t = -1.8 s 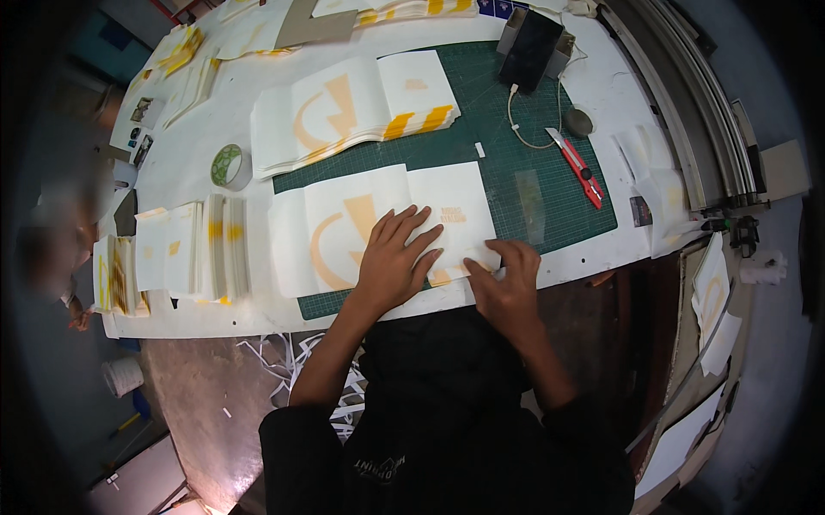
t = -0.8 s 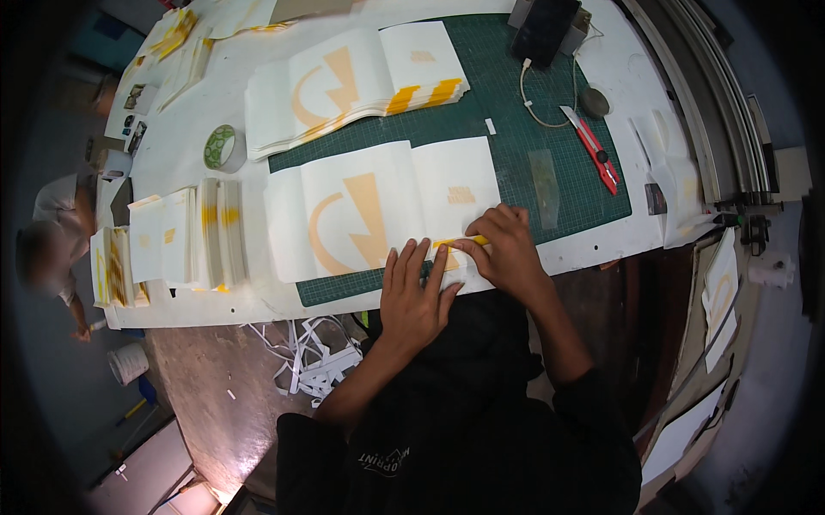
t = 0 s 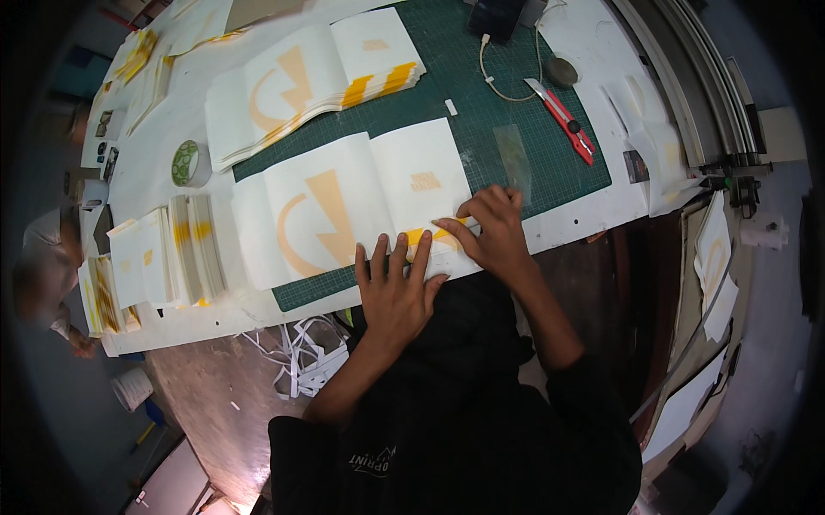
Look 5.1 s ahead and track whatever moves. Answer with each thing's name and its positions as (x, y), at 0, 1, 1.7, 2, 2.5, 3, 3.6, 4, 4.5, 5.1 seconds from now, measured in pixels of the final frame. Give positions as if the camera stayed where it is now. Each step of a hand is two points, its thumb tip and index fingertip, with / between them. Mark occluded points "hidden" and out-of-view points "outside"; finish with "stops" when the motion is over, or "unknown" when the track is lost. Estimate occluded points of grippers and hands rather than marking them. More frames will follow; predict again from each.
clear plastic ruler: (513, 162) (524, 184) (515, 219) (521, 215) (512, 213) stops
left hand: (442, 275)/(428, 237) (438, 233)/(424, 220) (435, 227)/(426, 221) (441, 231)/(428, 224) (433, 223)/(424, 222) (434, 223)/(425, 223) (435, 226)/(426, 223) (437, 225)/(428, 225) (437, 226)/(427, 226) (432, 229)/(410, 210)
right hand: (442, 226)/(462, 219) (513, 186)/(531, 174) (507, 214)/(522, 195) (513, 212)/(528, 195) (511, 212)/(521, 193) (510, 210)/(520, 190) (475, 247)/(472, 225) (460, 255)/(458, 230) (460, 258)/(458, 231) (453, 261)/(453, 233)

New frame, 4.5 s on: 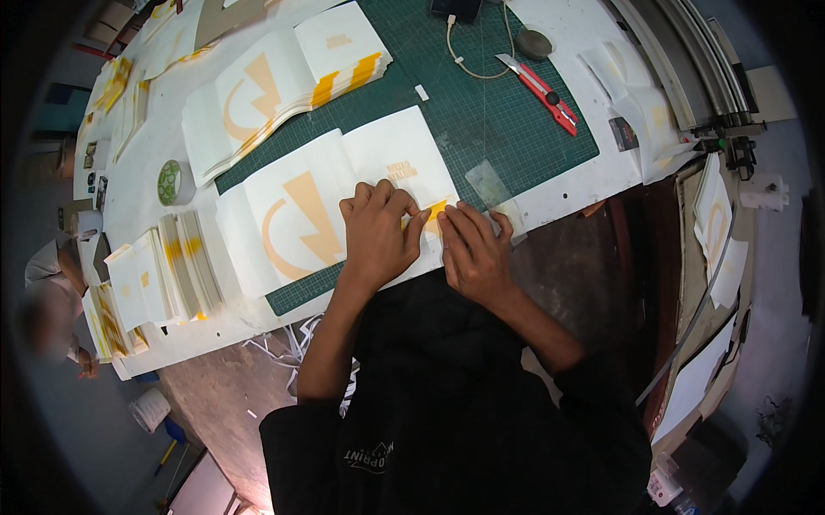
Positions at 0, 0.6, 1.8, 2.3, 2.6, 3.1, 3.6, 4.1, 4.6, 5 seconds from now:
clear plastic ruler: (496, 198) (496, 198) (496, 198) (496, 198) (496, 198) (494, 195) (454, 254) (486, 238) (415, 260) (482, 234)
left hand: (420, 214)/(410, 215) (416, 218)/(392, 201) (412, 219)/(391, 197) stops
right hand: (448, 245)/(443, 217) (441, 248)/(437, 219) (406, 273)/(405, 231) (391, 284)/(390, 235) (412, 271)/(418, 229) (481, 205)/(510, 184) (450, 226)/(462, 203) (478, 214)/(494, 193) (405, 247)/(419, 225) (477, 212)/(491, 195)

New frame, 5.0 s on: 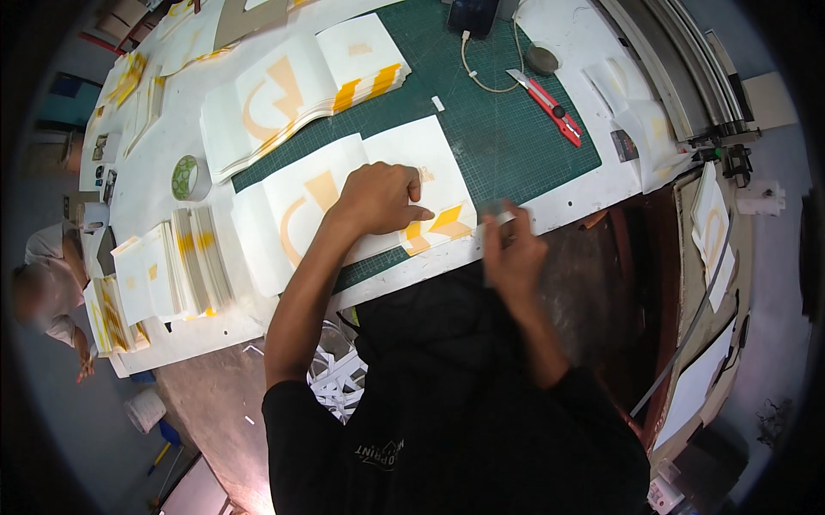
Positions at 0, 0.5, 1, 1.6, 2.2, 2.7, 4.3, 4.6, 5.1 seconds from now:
white paper sheet with orange logo and yellow stripes: (349, 207) (349, 209) (347, 210) (247, 143) (291, 85) (301, 90) stops
clear plastic ruler: (494, 239) (530, 177) (525, 177) (523, 179) (526, 175) (502, 155) stops
left hand: (427, 220)/(410, 198) (436, 238)/(427, 227) (438, 241)/(432, 226) (216, 138)/(210, 138) (379, 74)/(375, 70) (402, 134)/(397, 111) (411, 221)/(409, 204) stops
right hand: (489, 218)/(502, 203) (526, 160)/(540, 149) (523, 163)/(535, 149) (521, 166)/(533, 151) (525, 164)/(537, 149) (502, 159)/(511, 142) (473, 241)/(478, 209) (473, 241)/(480, 213) (467, 233)/(477, 200)

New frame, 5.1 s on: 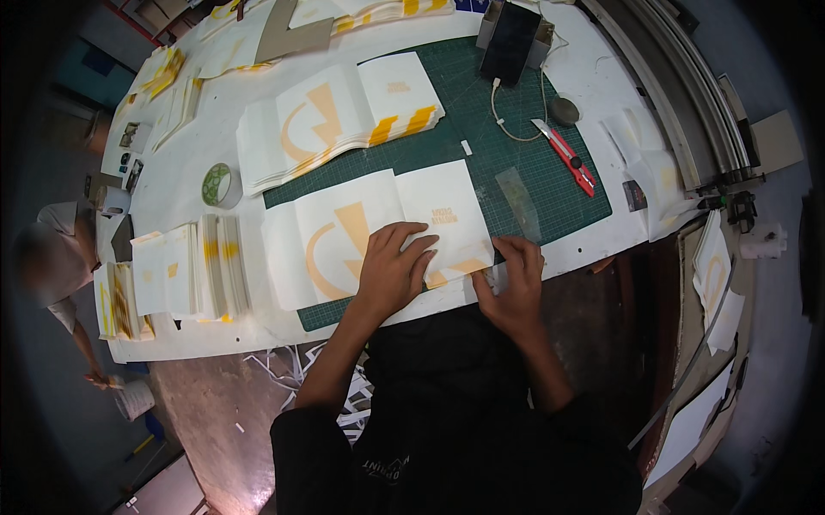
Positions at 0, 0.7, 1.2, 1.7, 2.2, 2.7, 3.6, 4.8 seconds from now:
clear plastic ruler: (518, 203) (518, 203) (518, 203) (518, 203) (518, 203) (518, 203) (508, 247) (441, 297)
left hand: (430, 255)/(432, 240) (409, 268)/(421, 250) (442, 301)/(431, 273) (444, 302)/(430, 274) (455, 301)/(442, 267) (448, 290)/(440, 266) (448, 270)/(426, 240) (443, 262)/(425, 237)
right hand: (482, 272)/(494, 242) (446, 269)/(445, 263) (443, 265)/(451, 258) (455, 259)/(472, 249) (457, 255)/(475, 250) (476, 248)/(499, 244) (501, 229)/(518, 211) (433, 284)/(444, 268)

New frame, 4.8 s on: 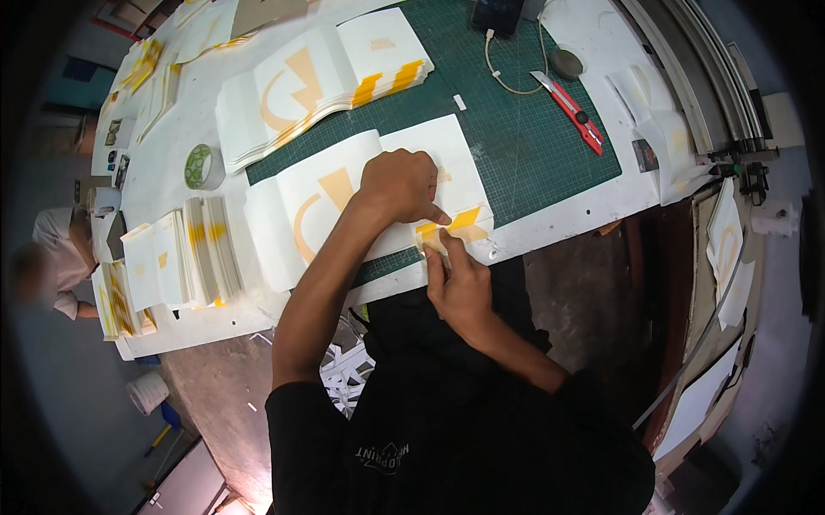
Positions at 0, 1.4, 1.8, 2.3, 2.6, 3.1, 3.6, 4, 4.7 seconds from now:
white paper sheet with orange logo and yellow stripes: (366, 203) (227, 154) (301, 52) (319, 83) stops
clear plastic ruler: (438, 265) (528, 186) (527, 185) (520, 156) stops
left hand: (440, 226)/(419, 201) (203, 80)/(174, 78) (392, 52)/(386, 50) (413, 126)/(404, 99) (426, 213)/(424, 192) (425, 211)/(423, 194) (427, 212)/(426, 193) (416, 251)/(414, 225) (445, 271)/(427, 238)
right hand: (429, 251)/(440, 233) (526, 172)/(537, 160) (523, 173)/(535, 160) (524, 157)/(531, 143) (495, 230)/(493, 208) (489, 245)/(489, 210) (456, 241)/(451, 236) (439, 229)/(446, 222) (452, 222)/(464, 212)

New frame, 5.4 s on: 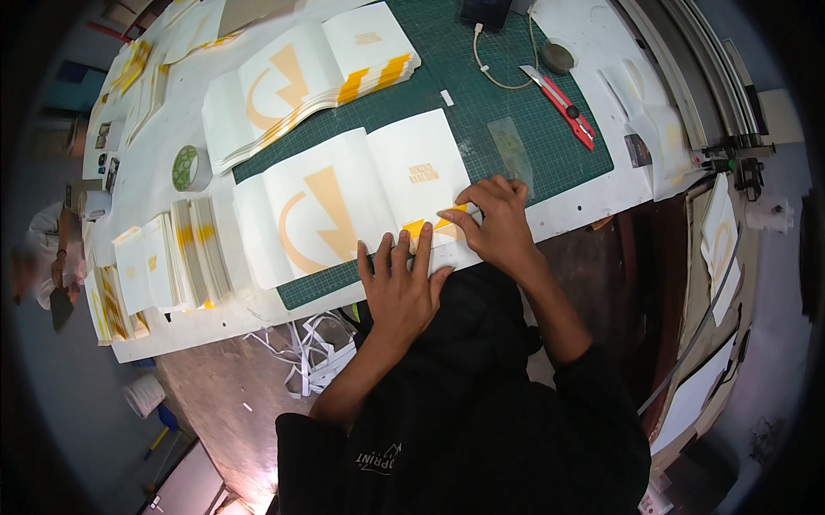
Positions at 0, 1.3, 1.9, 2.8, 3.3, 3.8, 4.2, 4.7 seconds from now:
white paper sheet with orange logo and yellow stripes: (349, 201) (353, 204) (349, 203) (351, 202) (210, 162) (300, 60) (302, 77) (302, 77)
clear plastic ruler: (512, 156) (512, 156) (479, 233) (534, 175) (521, 168) (526, 167) (510, 153) (510, 153)
left hand: (446, 268)/(429, 229) (431, 222)/(408, 192) (433, 220)/(409, 192) (446, 229)/(435, 210) (164, 113)/(150, 119) (390, 65)/(383, 63) (405, 165)/(402, 137) (409, 215)/(408, 198)
right hand: (448, 216)/(460, 207) (421, 235)/(439, 214) (471, 218)/(484, 193) (532, 165)/(546, 153) (519, 157)/(529, 142) (522, 154)/(533, 138) (512, 170)/(510, 154) (485, 226)/(485, 202)

